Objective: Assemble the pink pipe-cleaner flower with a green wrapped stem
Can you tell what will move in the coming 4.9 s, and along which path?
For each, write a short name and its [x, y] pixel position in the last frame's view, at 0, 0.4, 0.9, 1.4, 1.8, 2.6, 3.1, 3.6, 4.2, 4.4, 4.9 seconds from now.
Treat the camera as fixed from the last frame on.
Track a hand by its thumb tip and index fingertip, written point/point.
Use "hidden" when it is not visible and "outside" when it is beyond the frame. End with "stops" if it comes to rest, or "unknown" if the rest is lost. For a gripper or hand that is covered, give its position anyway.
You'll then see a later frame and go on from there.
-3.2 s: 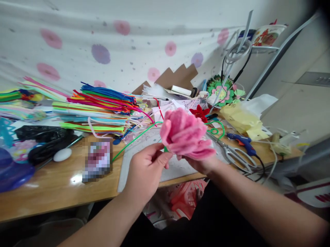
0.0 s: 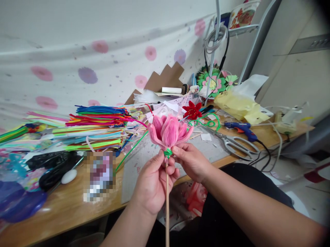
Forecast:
pink pipe-cleaner flower on a wooden stick: [169, 134] [169, 136] [171, 138] [166, 138] [159, 136] [154, 134] [155, 133] [161, 133] [163, 134] stops
blue hot glue gun: [243, 129] [243, 129] [243, 129] [243, 129] [243, 129] [235, 133] [226, 137] [201, 156] [206, 156] [247, 129] [245, 122]
left hand: [164, 153]/[168, 156] [165, 151]/[167, 158] [171, 155]/[168, 161] [169, 154]/[165, 161] [160, 150]/[161, 157] [154, 150]/[155, 151] [160, 147]/[158, 153] [165, 146]/[163, 152] [163, 151]/[163, 153] [163, 150]/[163, 152] [163, 148]/[164, 151]
right hand: [172, 148]/[169, 159] [169, 156]/[170, 157] [172, 156]/[170, 158] [170, 155]/[170, 158] [172, 150]/[168, 150] unknown

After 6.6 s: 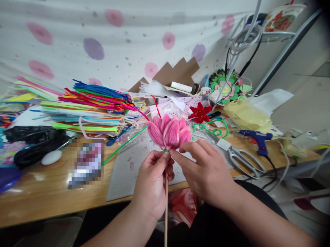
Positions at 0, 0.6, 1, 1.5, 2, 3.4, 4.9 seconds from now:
pink pipe-cleaner flower on a wooden stick: [168, 134] [171, 134] [168, 136] [168, 136] [168, 137] [161, 135] [151, 121]
left hand: [171, 152]/[167, 158] [168, 152]/[168, 156] [170, 153]/[166, 159] [168, 153]/[165, 157] [170, 155]/[166, 162] [157, 146]/[158, 152] [149, 142]/[162, 145]
right hand: [183, 163]/[171, 152] [186, 159]/[175, 150] [180, 162]/[169, 154] [190, 152]/[182, 148] [175, 159]/[169, 156] [220, 148]/[221, 150] [174, 174]/[169, 154]

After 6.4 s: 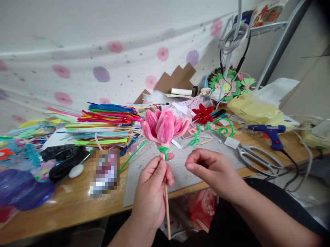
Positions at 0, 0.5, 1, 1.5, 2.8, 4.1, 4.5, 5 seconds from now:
pink pipe-cleaner flower on a wooden stick: [164, 130] [152, 131] [152, 133] [161, 134] [162, 135] [164, 135] [169, 135] [176, 139]
left hand: [165, 158]/[172, 156] [159, 158]/[158, 159] [152, 156]/[159, 158] [161, 158]/[168, 157] [164, 161]/[171, 164] [161, 163]/[172, 153] [169, 163]/[177, 180] [174, 169]/[178, 182]
right hand: [186, 165]/[191, 170] [226, 149]/[227, 149] [220, 152]/[218, 149] [193, 169]/[187, 171] [179, 163]/[177, 171] [189, 183]/[193, 189] [175, 170]/[174, 170] [177, 172]/[180, 182]

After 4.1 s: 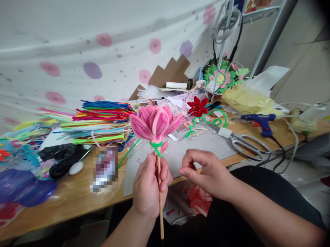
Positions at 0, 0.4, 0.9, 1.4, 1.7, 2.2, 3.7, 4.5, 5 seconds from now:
pink pipe-cleaner flower on a wooden stick: [156, 127] [161, 128] [167, 131] [169, 132] [163, 130] [142, 136] [142, 112] [128, 117] [144, 117]
long green pipe cleaner: [130, 150] [130, 150] [130, 150] [130, 150] [130, 150] [130, 150] [130, 150] [141, 126] [177, 105]
left hand: [153, 153]/[165, 144] [161, 153]/[169, 168] [166, 158]/[171, 170] [166, 160]/[172, 167] [161, 156]/[164, 155] [144, 155]/[142, 158] [149, 124]/[146, 128] [133, 125]/[140, 129] [147, 129]/[149, 134]
right hand: [181, 170]/[184, 175] [167, 159]/[166, 159] [168, 160]/[172, 169] [166, 161]/[174, 172] [168, 166]/[173, 169] [201, 134]/[198, 134] [192, 126]/[187, 129] [161, 115]/[162, 117] [198, 106]/[192, 107]

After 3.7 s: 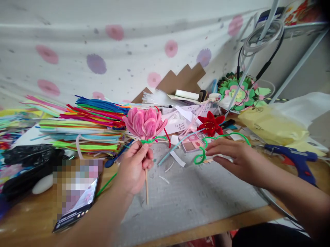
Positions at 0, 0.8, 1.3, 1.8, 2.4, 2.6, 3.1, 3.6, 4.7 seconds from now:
pink pipe-cleaner flower on a wooden stick: [145, 126] [125, 132] [147, 135] [158, 140] [157, 144] [157, 145] [156, 146] [155, 146] [154, 144]
long green pipe cleaner: [155, 139] [146, 150] [243, 151] [161, 156] [188, 131] [189, 132] [186, 134] [184, 134] [169, 131]
left hand: [152, 145]/[148, 150] [130, 146]/[138, 149] [149, 154]/[151, 160] [158, 161]/[158, 165] [164, 164]/[159, 174] [165, 165]/[159, 174] [166, 168]/[157, 174] [167, 165]/[157, 175] [163, 163]/[151, 177]
right hand: [211, 157]/[203, 158] [172, 135]/[171, 138] [246, 143]/[236, 143] [171, 153]/[167, 155] [160, 153]/[163, 155] [158, 154]/[165, 156] [158, 155]/[164, 157] [157, 157]/[165, 159] [152, 155]/[162, 161]

